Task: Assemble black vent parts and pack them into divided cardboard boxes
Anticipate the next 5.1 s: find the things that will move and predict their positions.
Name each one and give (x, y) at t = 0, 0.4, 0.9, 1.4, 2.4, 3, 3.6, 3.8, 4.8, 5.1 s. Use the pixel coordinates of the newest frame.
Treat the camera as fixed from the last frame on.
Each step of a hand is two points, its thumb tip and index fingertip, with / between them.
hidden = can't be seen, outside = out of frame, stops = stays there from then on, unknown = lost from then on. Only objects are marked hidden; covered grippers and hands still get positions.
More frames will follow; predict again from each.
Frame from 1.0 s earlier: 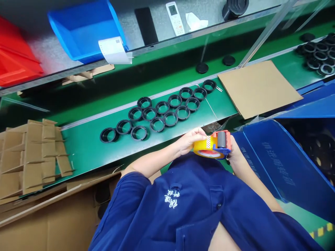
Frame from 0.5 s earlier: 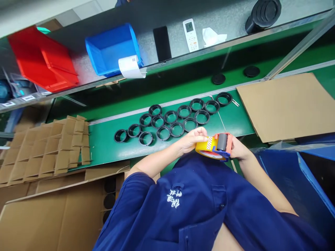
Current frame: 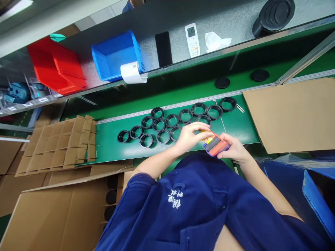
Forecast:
tape dispenser with yellow tape: (213, 143) (214, 142) (215, 144) (219, 149) (220, 147) (219, 138) (218, 129) (226, 129) (135, 145) (112, 156)
strip of clear tape: hidden hidden hidden hidden hidden hidden hidden (200, 116) (129, 170) (124, 197)
left hand: (212, 133)/(211, 132) (212, 133)/(206, 136) (208, 138)/(207, 144) (214, 141)/(211, 140) (213, 143)/(216, 149) (223, 130)/(222, 132) (218, 144)/(224, 150) (199, 121)/(201, 124) (128, 169)/(131, 171) (123, 194)/(127, 195)
right hand: (216, 158)/(218, 146) (214, 155)/(217, 145) (214, 159)/(219, 147) (217, 162)/(221, 147) (217, 161)/(220, 146) (212, 147)/(220, 139) (221, 126)/(221, 131) (223, 126)/(226, 128) (138, 153)/(139, 148) (114, 162)/(114, 157)

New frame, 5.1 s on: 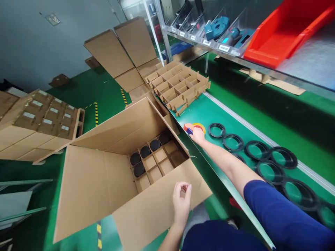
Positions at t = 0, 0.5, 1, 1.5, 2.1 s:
tape dispenser with yellow tape: (194, 129) (197, 122) stops
strip of clear tape: (187, 187) (187, 172) (245, 188) outside outside
left hand: (189, 185)/(189, 188) (191, 170)/(190, 172) (244, 190)/(242, 184) outside outside
right hand: (191, 135)/(194, 130) (201, 130)/(203, 130) (247, 188)/(242, 188) outside outside

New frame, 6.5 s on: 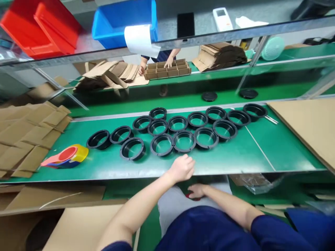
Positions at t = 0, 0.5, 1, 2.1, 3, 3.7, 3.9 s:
black louvered vent cover: (209, 96) (209, 96) (206, 98) (212, 152) (222, 160) (225, 159) (226, 158)
red plastic stool: (193, 196) (195, 208) hidden hidden hidden hidden hidden
left hand: (194, 168)/(194, 167) (203, 168)/(205, 167) (199, 168)/(203, 169) (194, 146)/(207, 142) (204, 150)/(220, 153) (215, 153)/(218, 148) (215, 155)/(214, 145)
right hand: (189, 203)/(186, 199) (226, 141)/(220, 143) (212, 97)/(213, 100) (220, 163)/(222, 164) (243, 150)/(223, 151) (219, 181)/(220, 149) (222, 178)/(224, 145)

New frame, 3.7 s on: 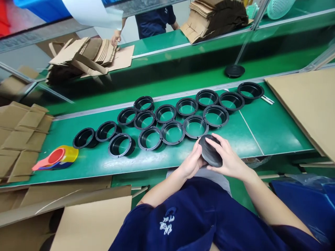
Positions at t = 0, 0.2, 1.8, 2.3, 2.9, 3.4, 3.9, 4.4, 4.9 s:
black louvered vent cover: (210, 151) (210, 150) (207, 142) (207, 138) (212, 142) (216, 146) (216, 146) (216, 146) hidden
black louvered vent cover: (234, 71) (234, 71) (234, 71) (213, 69) (189, 141) (197, 146) (198, 144) (197, 141) (201, 139)
left hand: (200, 144)/(205, 137) (200, 147)/(201, 135) (209, 158)/(210, 151) (203, 156)/(205, 146) (175, 133)/(187, 127) (174, 135)/(196, 131) (177, 133)/(198, 132) (176, 131)/(197, 131) (185, 131)/(199, 126)
right hand: (205, 169)/(207, 139) (208, 167)/(210, 135) (223, 79)/(221, 82) (215, 65)/(219, 68) (202, 147)/(198, 133) (216, 138)/(199, 136) (228, 131)/(207, 131) (223, 131)/(204, 131) (195, 164)/(194, 129)

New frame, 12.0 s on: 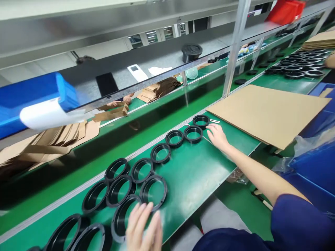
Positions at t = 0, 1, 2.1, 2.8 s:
large blue corrugated bin flap: (314, 171) (314, 171) hidden outside
right hand: (207, 133)/(204, 130) (272, 127)/(283, 126) unknown

